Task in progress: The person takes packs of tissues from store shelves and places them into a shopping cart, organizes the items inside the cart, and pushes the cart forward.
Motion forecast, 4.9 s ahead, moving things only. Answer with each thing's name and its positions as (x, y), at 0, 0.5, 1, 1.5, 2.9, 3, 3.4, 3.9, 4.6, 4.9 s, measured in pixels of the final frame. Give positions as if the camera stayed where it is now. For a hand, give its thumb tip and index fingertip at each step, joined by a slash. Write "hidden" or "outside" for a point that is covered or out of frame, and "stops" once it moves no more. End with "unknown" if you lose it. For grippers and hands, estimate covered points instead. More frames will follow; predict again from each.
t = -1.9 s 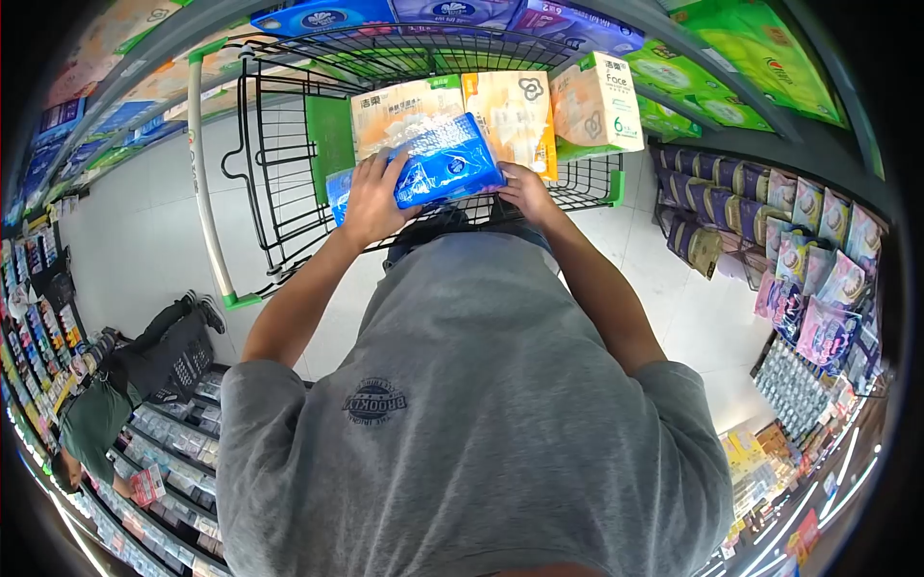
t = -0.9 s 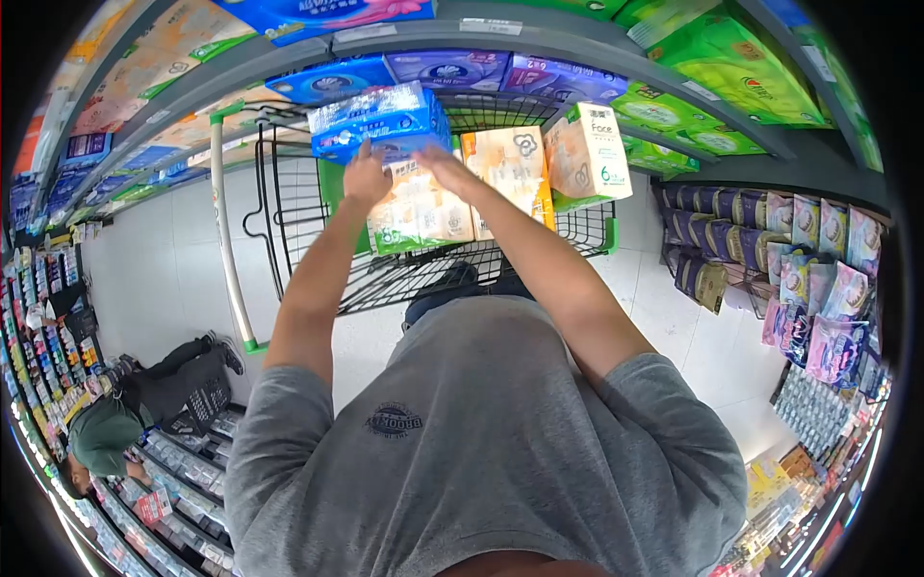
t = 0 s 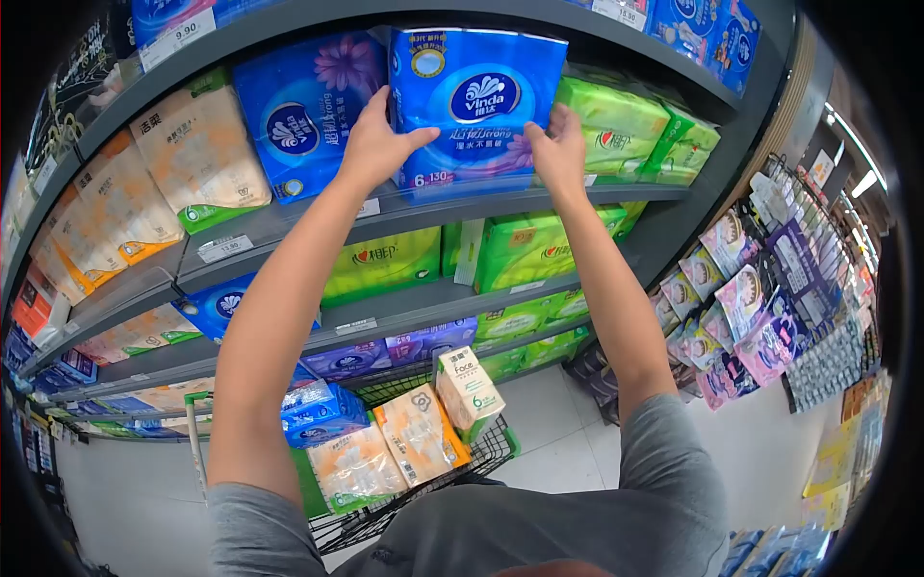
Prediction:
blue Vinda tissue pack: (476, 110) (474, 104) (544, 80) (468, 281) (410, 388) (410, 388) (407, 405) (408, 377) (391, 385) (412, 380)
left hand: (428, 132)/(395, 94) (445, 151)/(408, 105) (439, 160)/(401, 91) (365, 363)/(337, 294) (364, 404)/(361, 359) (364, 405)/(360, 360) (362, 429)/(349, 396) (355, 408)/(346, 373) (350, 431)/(328, 402) (334, 503)/(322, 492)
right hand: (532, 124)/(560, 107) (517, 141)/(528, 120) (560, 128)/(575, 106) (463, 355)/(453, 329) (426, 377)/(444, 373) (420, 371)/(437, 372) (420, 404)/(438, 393) (412, 384)/(433, 368) (392, 398)/(412, 377) (426, 437)/(437, 432)

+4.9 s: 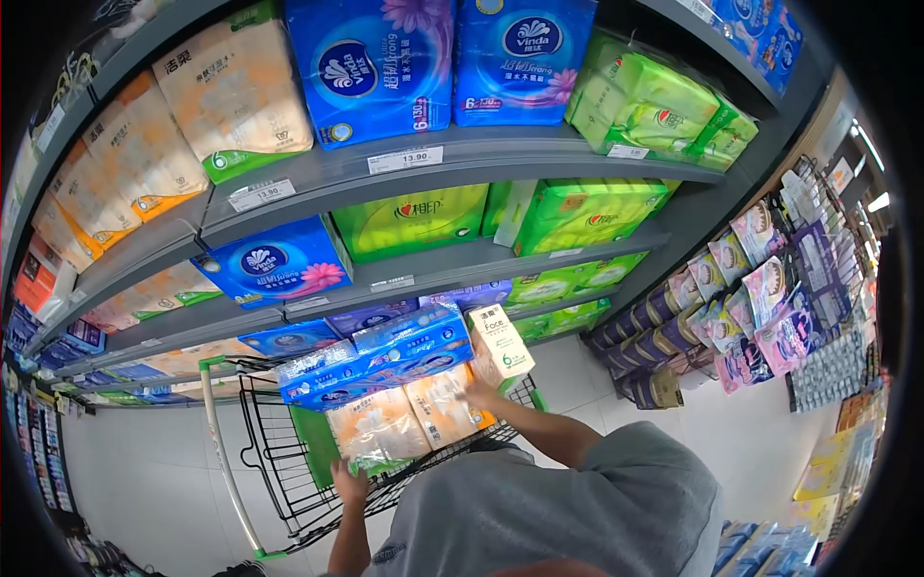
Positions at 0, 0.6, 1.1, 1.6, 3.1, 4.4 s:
wire shopping cart with green trim: (383, 430) (366, 444) (377, 445) (404, 440) (457, 415) (455, 414)
green tissue six-pack: (647, 104) (647, 104) (647, 104) (647, 104) (647, 104) (722, 142)
left hand: (360, 470)/(347, 458) (354, 498)/(354, 509) (361, 506)/(360, 514) (387, 501)/(385, 508) (497, 474)/(484, 482) (666, 132)/(659, 87)
right hand: (456, 400)/(466, 395) (486, 448)/(492, 447) (491, 458)/(501, 457) (528, 447)/(529, 439) (600, 411)/(594, 407) (742, 148)/(742, 123)

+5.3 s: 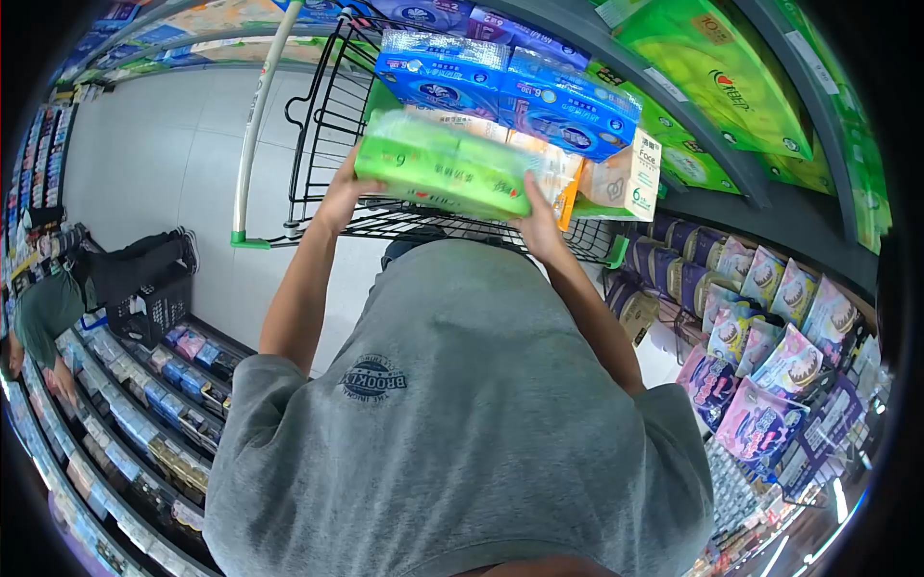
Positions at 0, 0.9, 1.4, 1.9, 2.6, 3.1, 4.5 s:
green tissue six-pack: (445, 166) (420, 209) stops
left hand: (381, 187)/(375, 139) (436, 147)/(445, 128) (711, 126)/(725, 115) (811, 185)/(822, 178) unknown
right hand: (540, 173)/(515, 167) (486, 206)/(499, 199) unknown

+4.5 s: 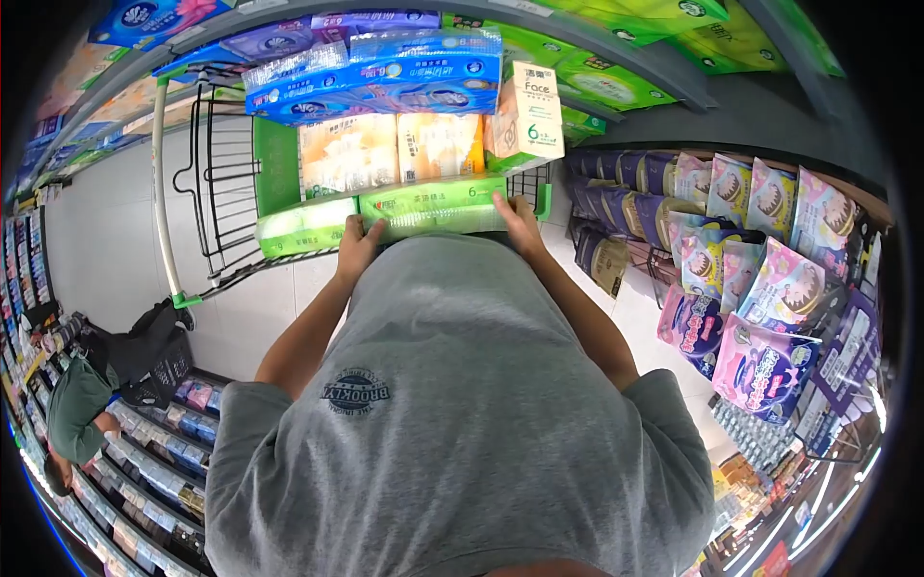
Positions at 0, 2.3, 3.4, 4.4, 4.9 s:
green tissue six-pack: hidden (745, 1) (304, 128) stops
right hand: (500, 194)/(502, 205) (760, 75)/(785, 32) (327, 174)/(348, 130) (786, 54)/(784, 42) unknown

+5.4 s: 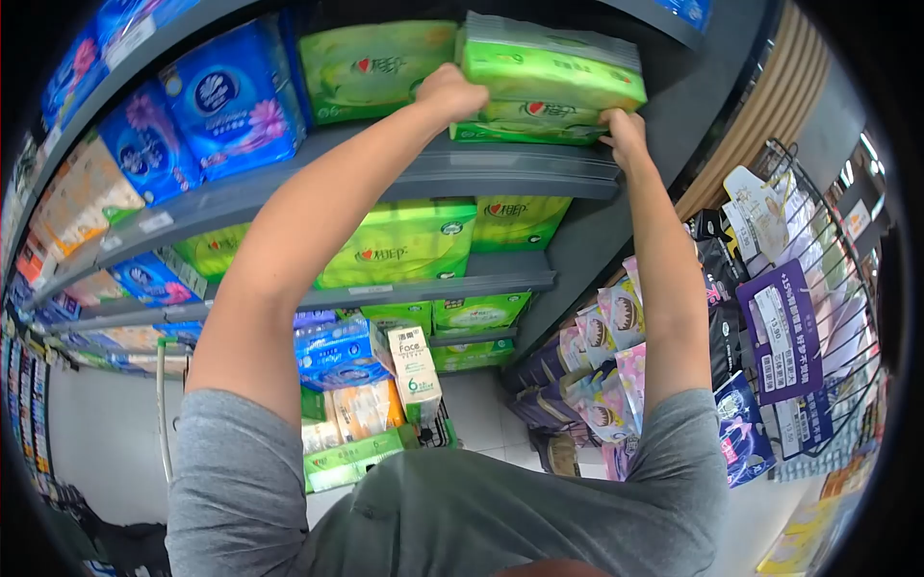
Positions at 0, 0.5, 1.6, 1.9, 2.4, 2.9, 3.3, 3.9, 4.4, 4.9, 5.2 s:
wire shopping cart with green trim: (329, 418) (329, 418) (329, 418) (329, 418) (329, 418) (329, 418) (311, 423) (306, 436) (288, 437) (265, 434) (251, 430)
green tissue six-pack: (546, 84) (521, 102) (277, 430) (230, 432) stops
left hand: (480, 102)/(461, 81) (342, 126)/(336, 79) (224, 462)/(221, 447) (240, 465)/(229, 461) (253, 440)/(250, 431) (191, 451)/(179, 443) (176, 469)/(164, 464) (166, 467)/(163, 474) (157, 463)/(149, 464) (159, 497)/(134, 476) (146, 489)/(128, 470)
right hand: (601, 114)/(604, 106) (593, 137)/(605, 107) (283, 456)/(290, 422) (298, 474)/(295, 451) (340, 439)/(338, 431) (449, 432)/(458, 421) (439, 442)/(448, 429) (419, 456)/(444, 440) (388, 467)/(412, 456) (351, 480)/(388, 456) (333, 480)/(367, 452)

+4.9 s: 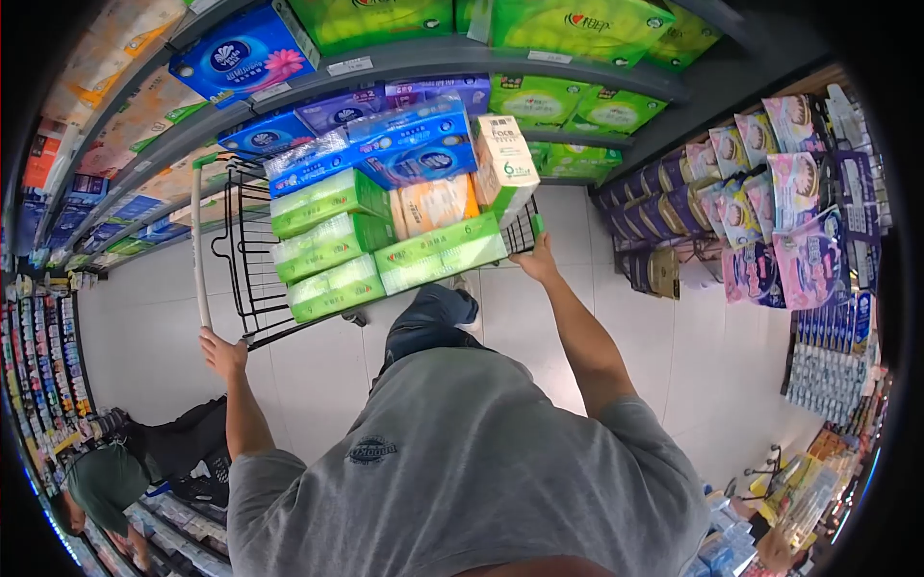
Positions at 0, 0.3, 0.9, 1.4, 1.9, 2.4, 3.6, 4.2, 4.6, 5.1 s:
wire shopping cart with green trim: (372, 234) (353, 232) (323, 231) (318, 226) (327, 226) stops
blue Vinda tissue pack: outside outside outside outside outside hidden hidden (345, 126) (344, 157) (344, 166)
left hand: (239, 345)/(203, 328) (217, 343)/(190, 326) (193, 333)/(180, 323) (193, 331)/(178, 323) (196, 226)/(175, 216) unknown
right hand: (512, 258)/(548, 232) (492, 260)/(527, 228) (465, 249)/(485, 230) (464, 247)/(490, 216) (504, 131)/(511, 137) unknown

